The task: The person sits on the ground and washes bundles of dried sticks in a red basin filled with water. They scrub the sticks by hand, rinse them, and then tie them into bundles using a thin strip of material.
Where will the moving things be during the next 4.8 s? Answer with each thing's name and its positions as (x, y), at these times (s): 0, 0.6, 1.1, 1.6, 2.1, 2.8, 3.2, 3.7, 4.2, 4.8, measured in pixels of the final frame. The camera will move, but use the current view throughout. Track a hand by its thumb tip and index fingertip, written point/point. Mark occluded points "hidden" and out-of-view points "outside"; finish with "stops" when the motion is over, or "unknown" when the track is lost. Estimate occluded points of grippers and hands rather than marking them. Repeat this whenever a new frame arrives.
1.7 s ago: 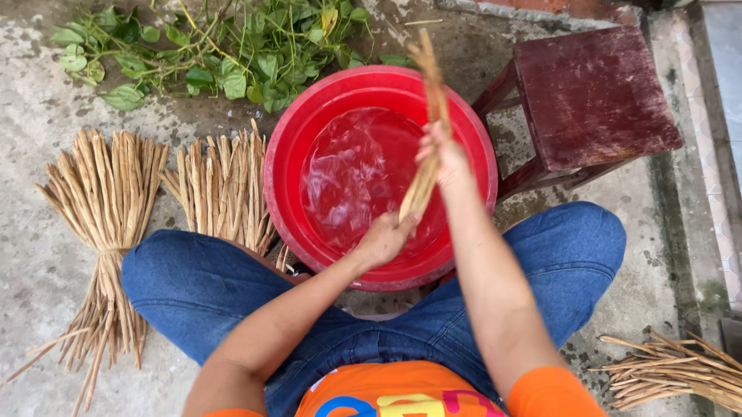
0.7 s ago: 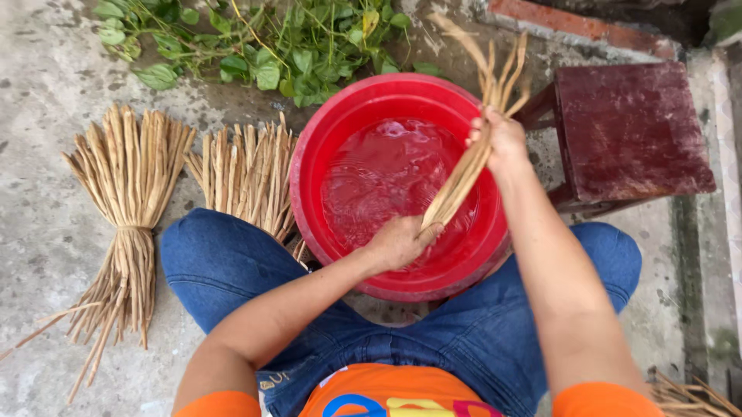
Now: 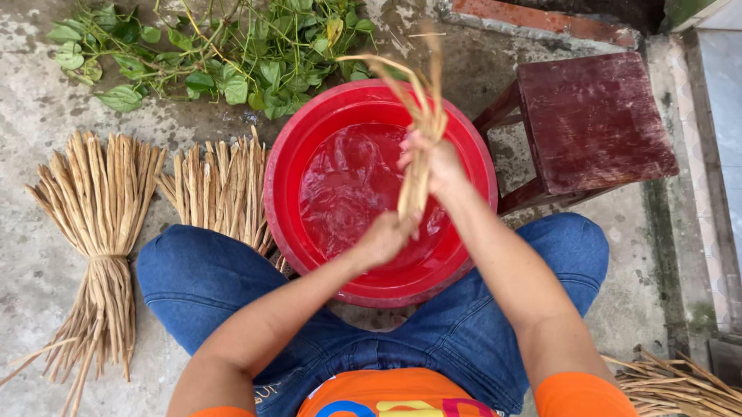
small bunch of dried tan stalks: (422, 151) (401, 117) (444, 153) (421, 154) (404, 161) (404, 147) (458, 169) (440, 176) (355, 154) (365, 161)
left hand: (415, 208)/(411, 233) (389, 195)/(397, 215) (414, 238)/(412, 238) (415, 226)/(410, 233) (403, 184)/(404, 188) (394, 190)/(394, 199) (410, 230)/(408, 232) (402, 225)/(403, 222) (371, 199)/(359, 179) (384, 207)/(377, 217)
right hand: (414, 135)/(405, 136) (397, 141)/(382, 134) (464, 104)/(434, 110) (414, 134)/(408, 130) (407, 134)/(398, 134) (410, 135)/(403, 123) (493, 97)/(480, 98) (482, 103)/(475, 95) (391, 186)/(390, 183) (378, 206)/(371, 211)

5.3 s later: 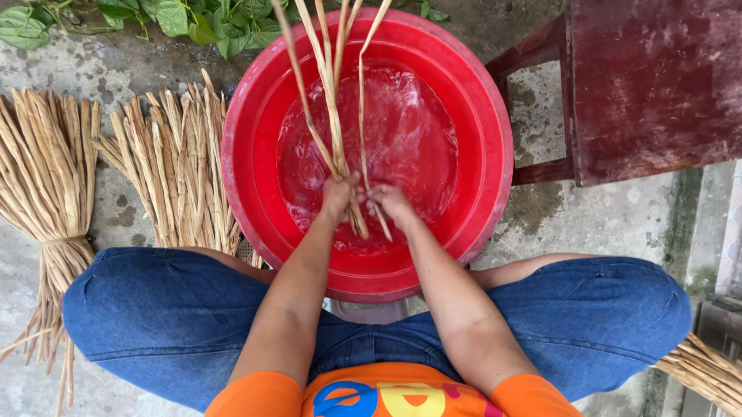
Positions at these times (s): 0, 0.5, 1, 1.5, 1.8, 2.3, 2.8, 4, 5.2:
small bunch of dried tan stalks: (336, 122) (335, 122) (420, 146) (382, 119) (339, 118) (352, 120) (355, 134) (367, 120) (338, 95)
left hand: (362, 170)/(360, 170) (360, 152)/(367, 143) (406, 183)/(411, 163) (393, 169)/(392, 157) (353, 179)/(323, 160) (366, 168)/(361, 163) (360, 206)/(357, 207) (362, 173)/(360, 180) (304, 113)/(305, 115)
right hand: (365, 188)/(359, 189) (371, 185)/(363, 184) (464, 190)/(457, 186) unknown

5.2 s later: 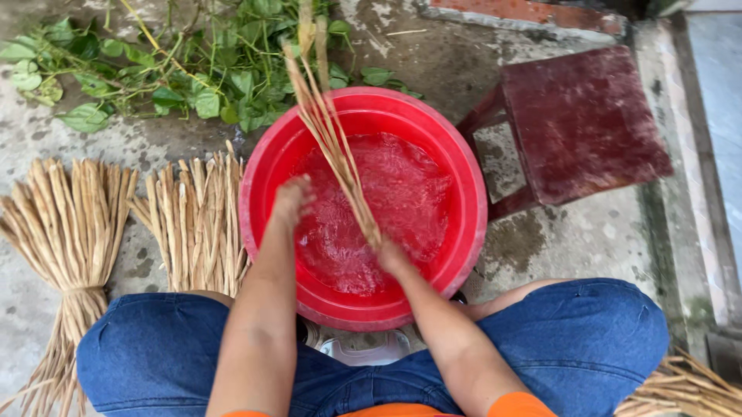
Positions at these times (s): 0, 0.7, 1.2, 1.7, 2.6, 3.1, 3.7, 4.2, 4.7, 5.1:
small bunch of dried tan stalks: (339, 156) (358, 184) (331, 174) (331, 172) (387, 169) (359, 185) (351, 193) (399, 158) (343, 136) (356, 164)
left hand: (310, 169)/(311, 173) (362, 231)/(362, 234) (338, 152)/(338, 145) (253, 78)/(265, 81) (337, 220)/(335, 220) (355, 220)/(355, 219) (288, 125)/(294, 127) (355, 131)/(361, 143) (362, 158)/(362, 143) (374, 185)/(376, 173)
right hand: (370, 243)/(370, 231) (353, 249)/(352, 256) (345, 236)/(353, 232) (424, 254)/(423, 245) (370, 239)/(375, 243) (340, 259)/(341, 258) (444, 262)/(450, 252) (409, 203)/(401, 203) (404, 157)/(393, 153) (387, 165)/(387, 160)

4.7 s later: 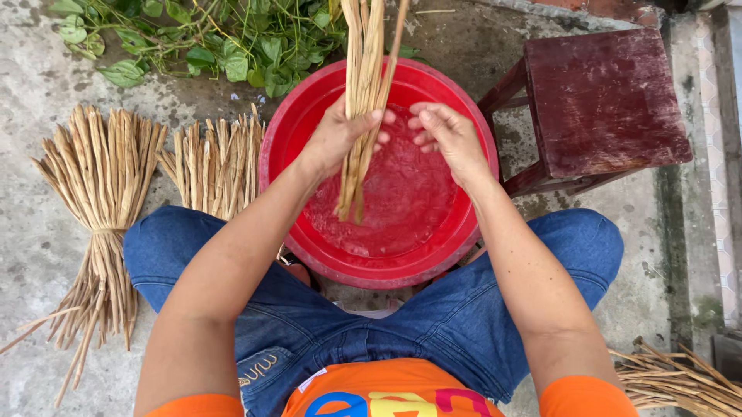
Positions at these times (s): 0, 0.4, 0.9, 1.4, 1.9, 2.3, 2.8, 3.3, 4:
small bunch of dried tan stalks: (363, 93) (372, 118) (370, 121) (374, 131) (375, 133) (359, 130) (381, 141) (370, 145) (381, 144)
left hand: (380, 114)/(381, 102) (388, 139)/(391, 130) (382, 156)/(383, 149) (384, 150)/(385, 154) (374, 166)/(375, 165) (362, 159)/(368, 147) (380, 161)/(391, 163) (359, 169)/(368, 165) (372, 165)/(384, 153)
right hand: (419, 116)/(410, 115) (402, 121)/(403, 117) (530, 58)/(522, 61) (411, 123)/(408, 118) (535, 72)/(524, 73) (633, 74)/(628, 65) (408, 129)/(405, 130) (540, 85)/(531, 90) (406, 137)/(395, 135)

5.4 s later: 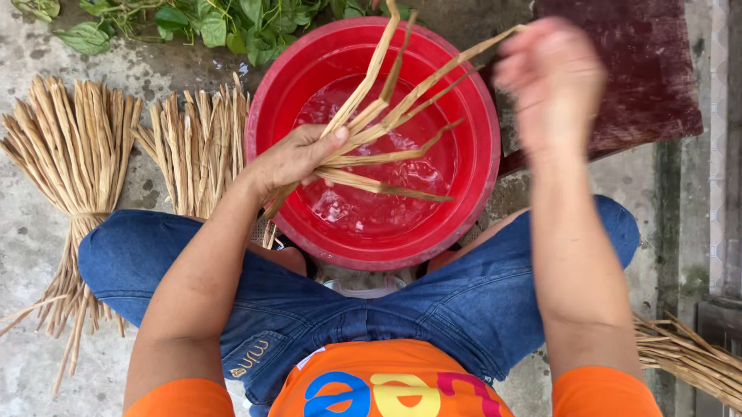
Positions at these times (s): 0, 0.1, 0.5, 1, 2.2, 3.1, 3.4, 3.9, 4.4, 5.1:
small bunch of dried tan stalks: (359, 130) (367, 129) (383, 131) (374, 141) (360, 120) (345, 95) (350, 91) (356, 91) (379, 94) (345, 73)
left hand: (344, 129)/(352, 157) (355, 127)/(360, 159) (373, 140)/(381, 150) (354, 157)/(359, 167) (333, 138)/(344, 148) (341, 66)/(361, 50) (349, 64)/(362, 39) (347, 53)/(357, 30) (390, 111)/(394, 107) (370, 80)/(367, 50)
right hand: (550, 45)/(540, 43) (443, 88)/(428, 99) (410, 89)/(409, 87) (566, 24)/(552, 29) (601, 18)/(590, 13) (370, 136)/(359, 137) (368, 136)/(361, 132) (364, 145)/(355, 129) (381, 128)/(374, 120) (418, 104)/(387, 106)

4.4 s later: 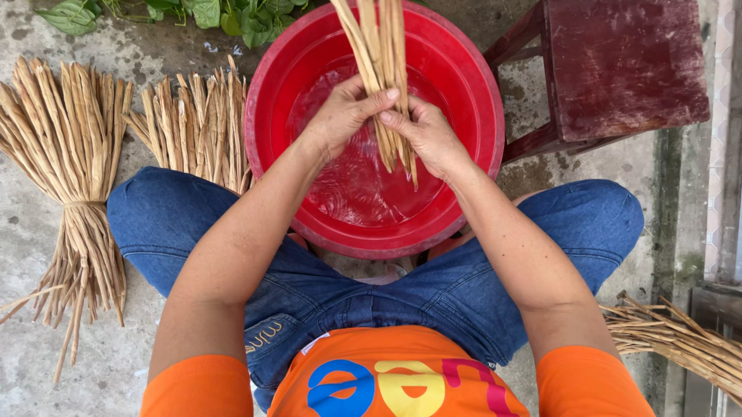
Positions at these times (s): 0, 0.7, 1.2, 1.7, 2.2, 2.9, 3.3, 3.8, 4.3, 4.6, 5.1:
small bunch of dried tan stalks: (383, 75) (348, 53) (412, 90) (446, 95) (449, 100) (413, 99) (416, 96) (414, 93) stops
left hand: (395, 92)/(398, 89) (374, 59)/(371, 27) (414, 116)/(412, 130) (417, 144)/(423, 155) (419, 168)/(422, 156) (402, 158)/(406, 154) (400, 150)/(418, 152) (397, 145)/(417, 147) (405, 158)/(410, 148) (401, 151)/(407, 144) (396, 148)/(409, 143)
right hand: (385, 111)/(377, 103) (422, 86)/(390, 88) (400, 91)/(386, 74) (483, 22)/(456, 25) (491, 32)/(471, 34) (395, 94)/(388, 82) (397, 90)/(389, 73) (398, 84)/(388, 66) (394, 86)/(386, 67) (395, 83)/(384, 68) (402, 70)/(386, 68)

